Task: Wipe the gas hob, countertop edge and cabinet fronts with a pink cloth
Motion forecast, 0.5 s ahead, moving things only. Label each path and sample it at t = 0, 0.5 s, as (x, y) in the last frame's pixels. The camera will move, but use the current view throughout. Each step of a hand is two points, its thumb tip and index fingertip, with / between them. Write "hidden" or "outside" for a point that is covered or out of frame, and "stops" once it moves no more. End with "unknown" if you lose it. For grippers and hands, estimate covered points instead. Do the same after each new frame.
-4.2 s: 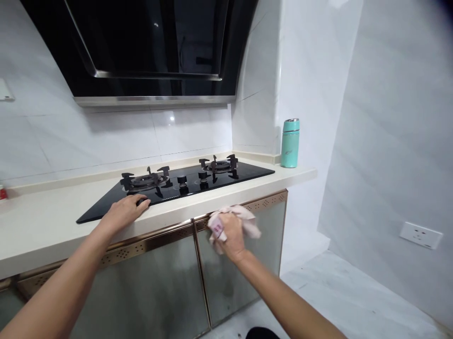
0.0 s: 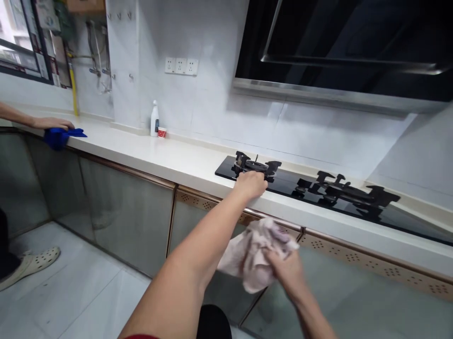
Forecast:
pink cloth: (258, 252) (287, 197)
left hand: (264, 182)/(261, 184) (257, 176)/(258, 173)
right hand: (264, 249)/(274, 233) (290, 187)/(297, 178)

